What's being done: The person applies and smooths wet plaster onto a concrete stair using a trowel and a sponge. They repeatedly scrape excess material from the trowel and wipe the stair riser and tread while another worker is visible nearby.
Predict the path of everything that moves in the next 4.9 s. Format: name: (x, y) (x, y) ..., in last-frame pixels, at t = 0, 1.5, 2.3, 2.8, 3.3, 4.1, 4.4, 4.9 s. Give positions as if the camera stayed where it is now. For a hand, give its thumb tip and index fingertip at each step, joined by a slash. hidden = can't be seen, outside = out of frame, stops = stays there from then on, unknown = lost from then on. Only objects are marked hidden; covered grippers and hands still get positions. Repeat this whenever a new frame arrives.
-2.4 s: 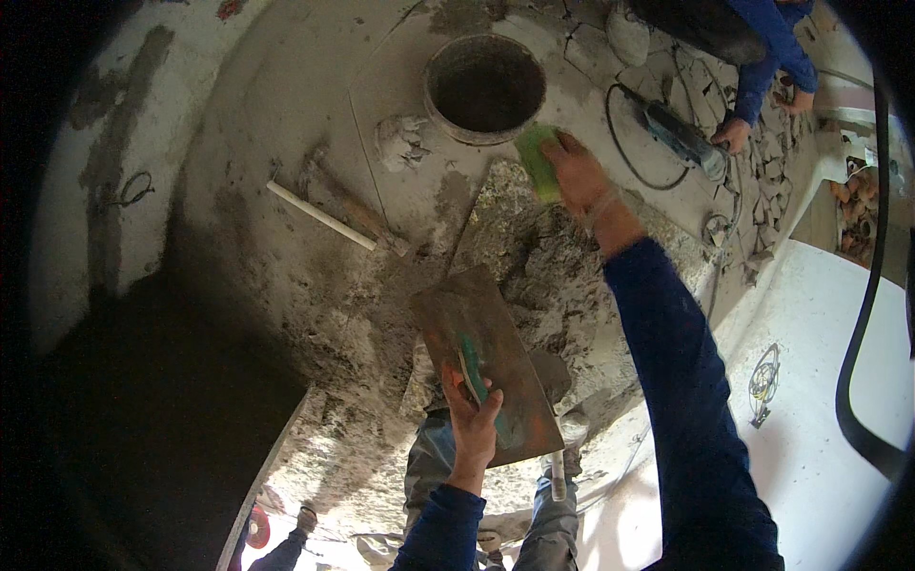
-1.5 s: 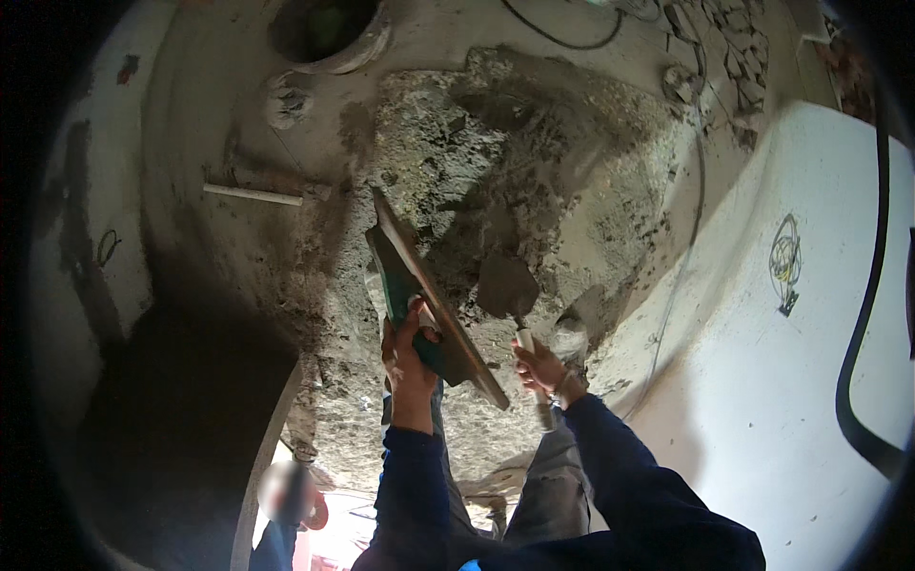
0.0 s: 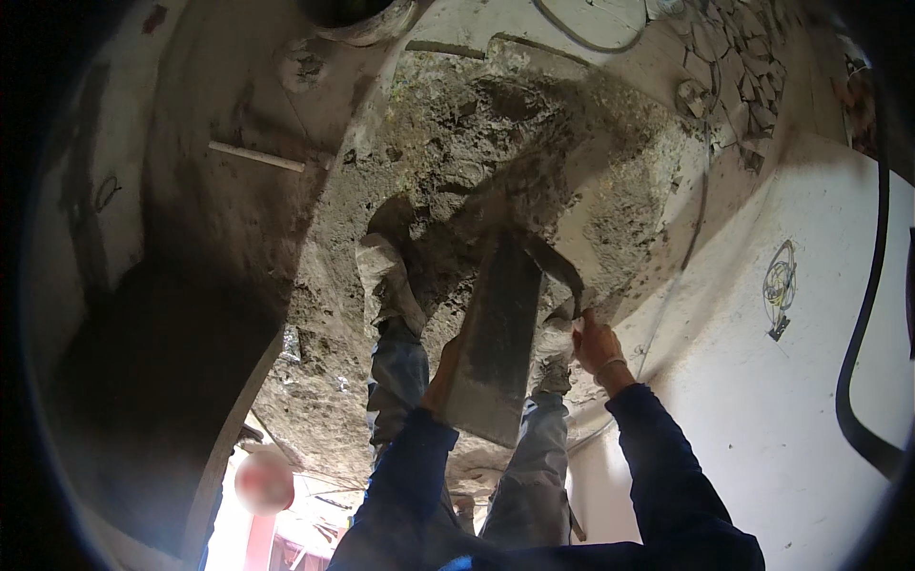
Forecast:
rectangular plastering float with green handle: (496, 338) (426, 306) (406, 295) (411, 292) (434, 298) hidden hidden hidden
pointed trowel with pale handle: (563, 278) (579, 405) (593, 349) (571, 351) (567, 329) (590, 375) (591, 343) (583, 366)
left hand: (478, 330)/(481, 327) (415, 307)/(426, 295) (409, 312)/(404, 291) (411, 298)/(400, 282) (403, 304)/(433, 288) unknown
right hand: (573, 332)/(584, 315) (585, 473)/(598, 458) (585, 419)/(601, 410) (561, 415)/(578, 407) (548, 395)/(565, 388) (590, 433)/(605, 422) (605, 399)/(616, 389) (592, 419)/(606, 408)

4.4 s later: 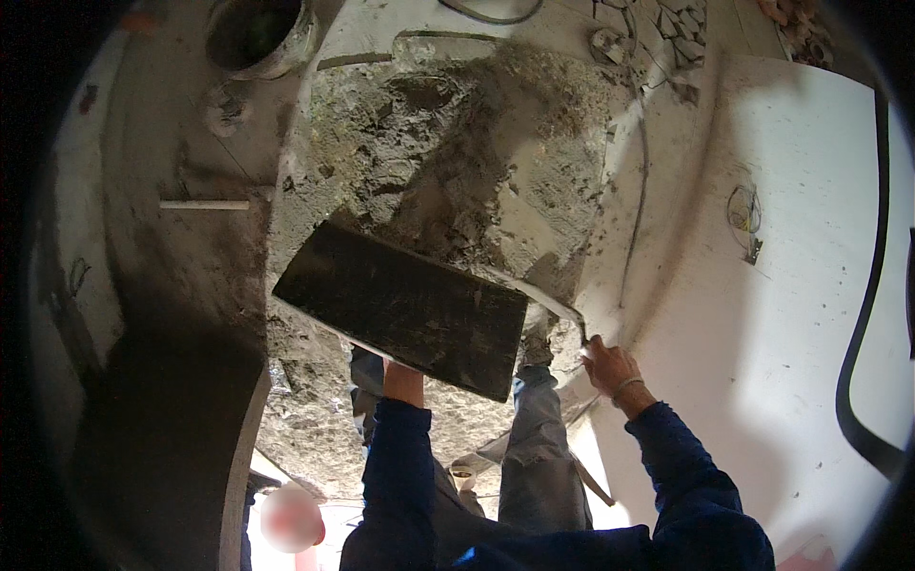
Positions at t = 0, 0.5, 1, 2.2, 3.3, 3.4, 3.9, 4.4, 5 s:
rectangular plastering float with green handle: hidden hidden hidden hidden (470, 323) (473, 320) (492, 299) (395, 310) (383, 310)
pointed trowel with pale handle: (558, 307) (556, 331) (518, 273) (537, 227) (563, 280) (570, 261) (601, 260) (507, 336) (531, 326)
right hand: (585, 359)/(594, 347) (576, 382)/(587, 368) (524, 324)/(536, 315) (563, 282)/(571, 265) (608, 352)/(622, 333) (614, 331)/(627, 312) (616, 334)/(627, 325) (545, 399)/(552, 380) (583, 422)/(571, 417)

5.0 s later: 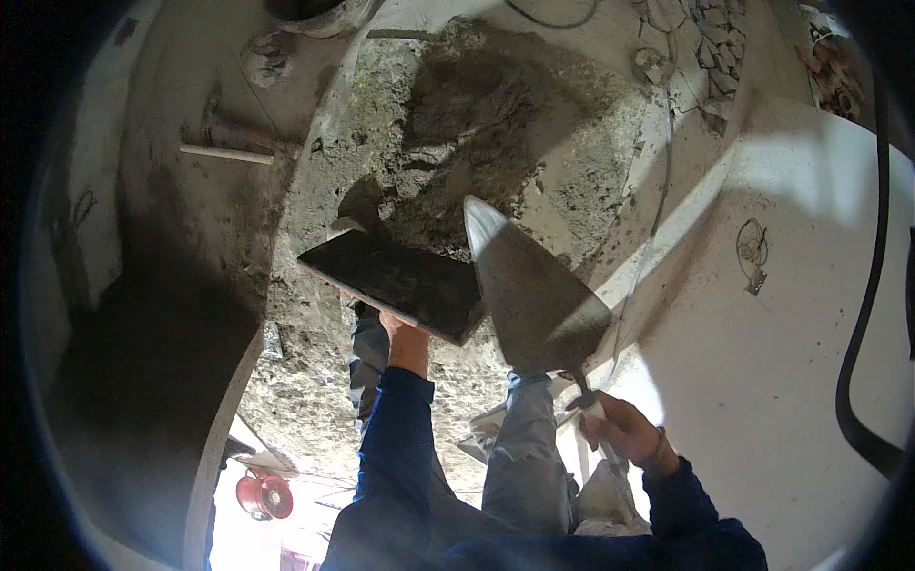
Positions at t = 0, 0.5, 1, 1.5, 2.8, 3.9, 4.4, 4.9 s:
rectangular plastering float with green handle: (395, 284) (388, 285) (379, 279) (373, 282) (454, 302) (415, 255) (424, 257) (395, 226)
pointed trowel with pale handle: (548, 317) (558, 396) (569, 315) (534, 365) (544, 247) (554, 236) (442, 154) (344, 169)
left hand: (376, 280)/(394, 261) (360, 283)/(378, 261) (354, 287)/(373, 260) (351, 282)/(369, 259) (436, 288)/(442, 273) (418, 266)/(395, 251) (415, 248)/(443, 244) (366, 237)/(412, 230)
right hand: (588, 416)/(574, 412) (612, 440)/(614, 467) (591, 369)/(608, 362) (540, 418)/(557, 413) (554, 302)/(569, 303) (572, 294)/(575, 305) (489, 239)/(499, 228) (389, 231)/(396, 208)

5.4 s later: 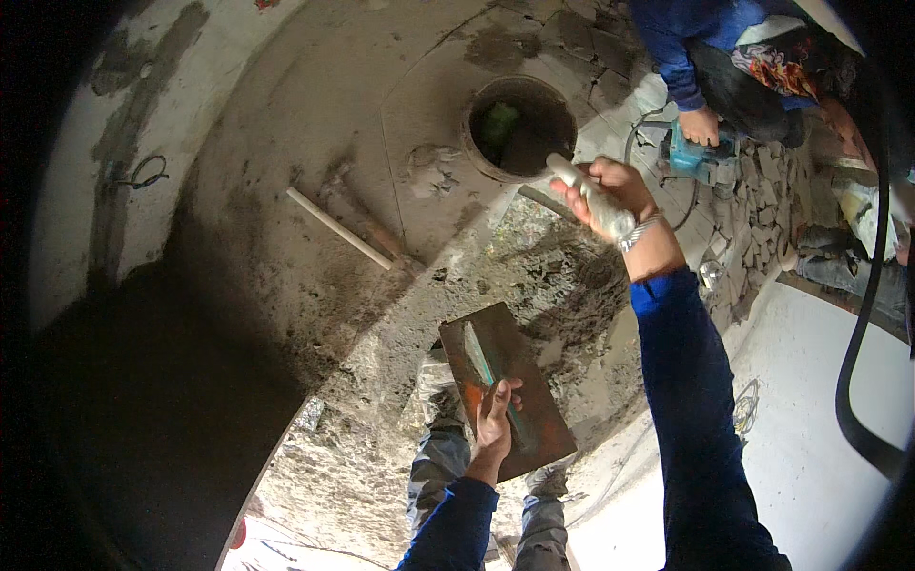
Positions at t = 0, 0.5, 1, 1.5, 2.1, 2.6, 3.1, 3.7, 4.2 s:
rectangular plastering float with green handle: (506, 391) (492, 389) (482, 383) (426, 391) (431, 397) (445, 401) (489, 393) (486, 384) (482, 390)
pointed trowel with pale handle: (576, 181) (572, 159) (546, 180) stops
white pipe and hammer: (353, 223) (353, 223) (353, 223) (338, 218) (363, 217) (379, 277) (440, 401) (433, 383) (434, 389)
left hand: (498, 383)/(516, 383) (491, 384)/(507, 384) (487, 386)/(498, 385) (456, 404)/(458, 400) (450, 402)/(451, 398) (430, 399)/(441, 386) (462, 400)/(465, 396) (456, 387)/(454, 381) (452, 391)/(453, 387)
right hand: (581, 162)/(561, 177) (598, 132)/(574, 141) (517, 226)/(505, 229) (375, 261)/(377, 238) (408, 254)/(416, 240) (443, 336)/(463, 326) (501, 427)/(507, 415) (557, 182)/(554, 178) (553, 175)/(559, 166)

